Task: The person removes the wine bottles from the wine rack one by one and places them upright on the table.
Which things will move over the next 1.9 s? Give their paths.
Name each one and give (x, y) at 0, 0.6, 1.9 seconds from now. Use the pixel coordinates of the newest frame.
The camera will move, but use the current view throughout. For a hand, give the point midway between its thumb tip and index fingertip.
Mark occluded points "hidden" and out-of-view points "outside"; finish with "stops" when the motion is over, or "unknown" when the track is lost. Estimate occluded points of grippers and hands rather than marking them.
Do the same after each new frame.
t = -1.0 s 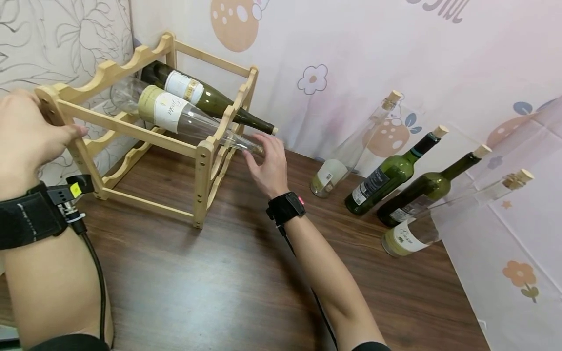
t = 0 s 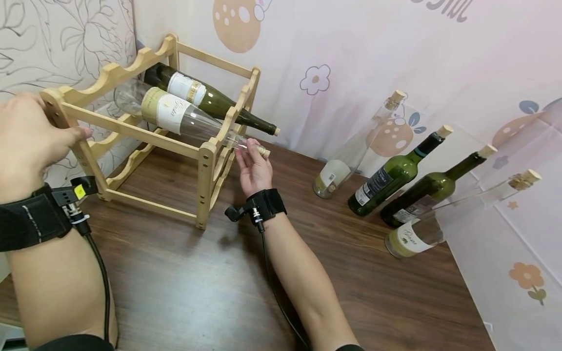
clear wine bottle with white and gold label: (188, 119) (193, 120) (240, 134)
right hand: (259, 140) (264, 141) (311, 153)

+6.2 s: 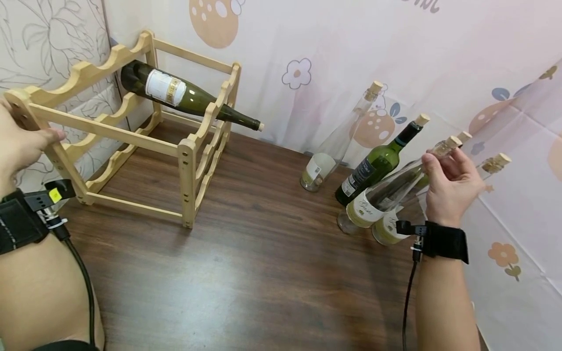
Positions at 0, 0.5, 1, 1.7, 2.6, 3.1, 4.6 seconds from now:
right hand: (445, 150) (436, 150) (436, 150) (431, 153) (449, 150) (471, 152) (258, 124)

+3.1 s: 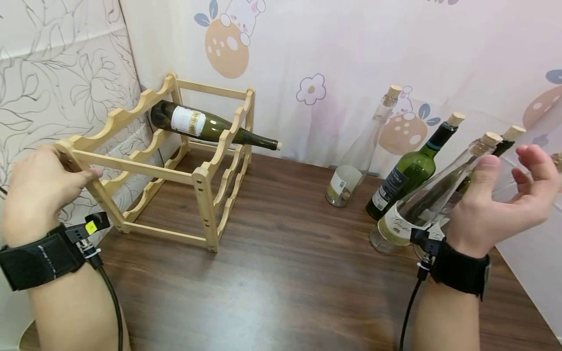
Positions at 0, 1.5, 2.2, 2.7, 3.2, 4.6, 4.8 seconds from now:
tapered green wine bottle with white label: (210, 127) (211, 128) (211, 128) (211, 127) (213, 128) (247, 133) (254, 134)
right hand: (521, 149) (275, 142) (278, 141) (274, 135) (273, 135) (312, 138) (320, 140)

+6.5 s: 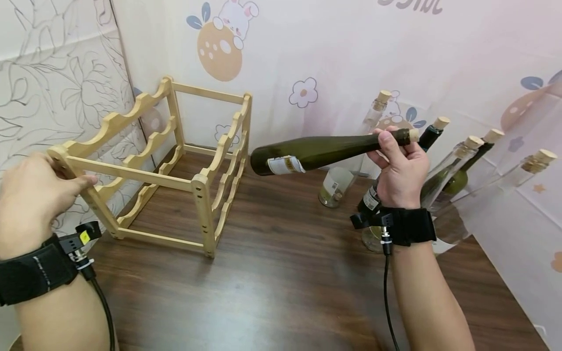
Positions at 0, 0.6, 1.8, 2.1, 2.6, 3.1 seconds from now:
tapered green wine bottle with white label: (321, 152) (347, 163) (367, 187) stops
right hand: (394, 130) (406, 121) (412, 127) (409, 129) (408, 131) (403, 129)

